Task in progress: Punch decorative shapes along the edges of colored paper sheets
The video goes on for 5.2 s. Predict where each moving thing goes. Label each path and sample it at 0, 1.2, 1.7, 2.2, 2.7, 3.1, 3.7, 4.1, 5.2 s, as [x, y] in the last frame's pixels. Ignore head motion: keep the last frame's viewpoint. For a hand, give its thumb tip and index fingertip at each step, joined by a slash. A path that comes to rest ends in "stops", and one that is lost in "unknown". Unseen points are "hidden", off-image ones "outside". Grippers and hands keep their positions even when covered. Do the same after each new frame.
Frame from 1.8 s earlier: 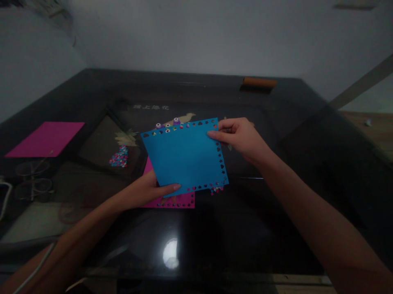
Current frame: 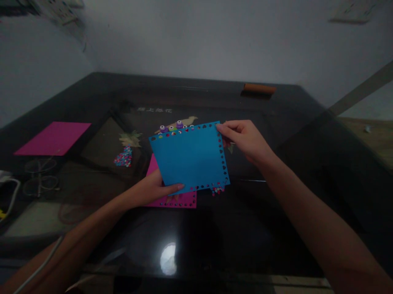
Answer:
blue paper sheet with punched edges: [190, 158] [147, 123] [134, 119] [135, 119] [158, 125] [194, 127] [194, 138] [193, 138] [196, 148]
red craft punch: hidden [186, 142] [186, 142] [187, 141] [216, 150] [243, 169] [232, 177] [231, 179] [233, 181]
left hand: [183, 186]/[186, 169] [162, 149]/[159, 151] [154, 143]/[156, 149] [158, 146]/[159, 146] [174, 156]/[170, 165] [212, 163]/[209, 173] [213, 177]/[212, 188] [211, 181]/[209, 196] [209, 187]/[202, 203]
right hand: [215, 125]/[222, 142] [209, 129]/[207, 141] [188, 141]/[189, 139] [186, 147]/[188, 141] [211, 153]/[214, 148] [231, 177]/[231, 160] [228, 184]/[223, 170] [226, 189]/[224, 174] [225, 189]/[225, 182]

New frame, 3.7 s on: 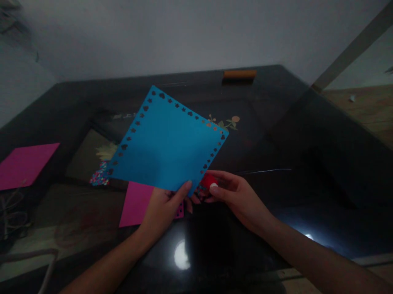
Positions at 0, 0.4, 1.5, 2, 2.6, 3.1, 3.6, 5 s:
blue paper sheet with punched edges: [167, 144] [167, 144] [174, 153] [172, 155] [171, 155] [170, 154] [172, 157] [172, 157]
left hand: [194, 183]/[194, 195] [193, 187]/[194, 203] [194, 193]/[188, 211] [193, 197]/[188, 213] [197, 196]/[192, 213] [197, 196]/[193, 214] [197, 196]/[192, 215] [195, 192]/[192, 206]
right hand: [208, 190]/[204, 174] [207, 195]/[206, 178] [205, 196]/[206, 187] [203, 197]/[206, 190] [203, 196]/[206, 190] [203, 196]/[207, 190] [204, 196]/[206, 189] [203, 196]/[202, 182]

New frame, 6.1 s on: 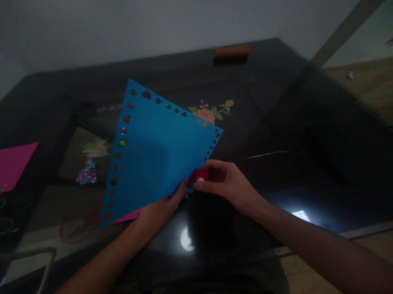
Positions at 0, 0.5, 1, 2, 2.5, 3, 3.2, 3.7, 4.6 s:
blue paper sheet with punched edges: hidden [156, 150] [156, 151] [153, 149] [152, 150] [157, 157] [154, 149] [140, 161] [186, 231]
red craft punch: [200, 176] [199, 175] [200, 175] [199, 175] [199, 175] [202, 177] [200, 175] [199, 176] [196, 187]
right hand: [192, 189]/[192, 171] [192, 187]/[192, 172] [192, 187]/[193, 173] [191, 186]/[192, 173] [192, 186]/[193, 174] [193, 186]/[195, 178] [192, 187]/[194, 174] [192, 193]/[193, 173] [205, 199]/[197, 185]

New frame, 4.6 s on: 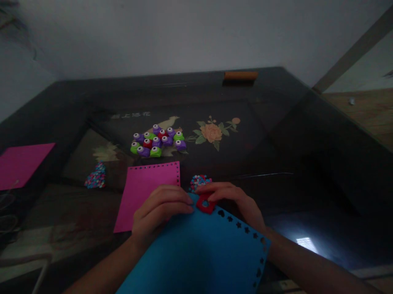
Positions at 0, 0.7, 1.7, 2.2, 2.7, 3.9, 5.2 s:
blue paper sheet with punched edges: [195, 252] [198, 257] [204, 258] [202, 258] [202, 256] hidden [187, 151]
red craft punch: [206, 204] [208, 215] [211, 224] [211, 225] [211, 220] [226, 161] [259, 133]
left hand: [183, 215]/[194, 211] [183, 225]/[195, 221] [185, 234]/[197, 230] [186, 237]/[198, 232] [183, 235]/[198, 231] unknown
right hand: [213, 217]/[207, 203] [218, 222]/[206, 220] [220, 229]/[205, 226] [224, 231]/[211, 230] [221, 225]/[210, 225] [224, 167]/[222, 156] [253, 133]/[255, 130]

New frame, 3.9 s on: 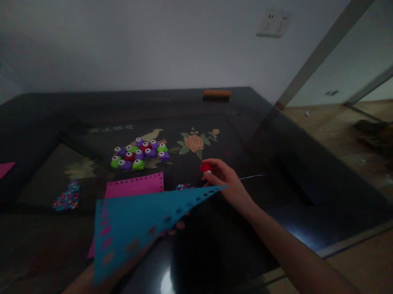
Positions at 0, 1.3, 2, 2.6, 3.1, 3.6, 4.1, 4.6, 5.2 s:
blue paper sheet with punched edges: hidden [168, 161] [170, 157] [167, 158] [174, 168] [179, 180] [179, 180] [182, 175] [183, 175]
red craft punch: [206, 168] [235, 142] stops
right hand: [204, 174]/[202, 164] [230, 142]/[231, 139] [188, 203]/[190, 198] [186, 203]/[191, 202] [185, 204]/[189, 205] [185, 197]/[190, 202] [180, 202]/[187, 207] stops

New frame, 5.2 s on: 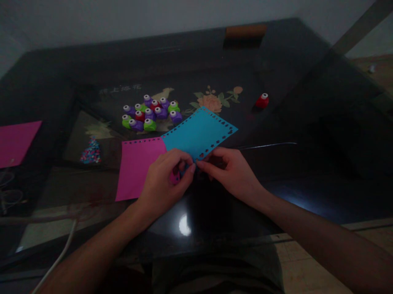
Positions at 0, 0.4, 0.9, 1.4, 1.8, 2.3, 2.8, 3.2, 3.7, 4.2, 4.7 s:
blue paper sheet with punched edges: [199, 134] [199, 136] [200, 135] [199, 136] [211, 130] [223, 123] [222, 127] [221, 127] [226, 123] [190, 137] [181, 113]
tiny blue paper cutout: hidden hidden hidden hidden [179, 150] [194, 159] hidden hidden hidden hidden hidden
left hand: [190, 165]/[191, 170] [189, 165]/[191, 170] [188, 164]/[191, 169] [187, 163]/[189, 168] [177, 151]/[177, 153] [193, 160]/[193, 161] [194, 163]/[194, 165] [194, 159]/[196, 159] [191, 155]/[195, 157] [175, 137]/[181, 132] [175, 144]/[179, 133]
right hand: [195, 163]/[199, 168] [193, 164]/[199, 167] [191, 164]/[202, 167] [195, 161]/[202, 168] [213, 140]/[215, 143] [225, 132]/[227, 133] [222, 135]/[223, 137] [221, 135]/[222, 138] [224, 132]/[225, 134] [201, 163]/[200, 158] [197, 162]/[199, 161]

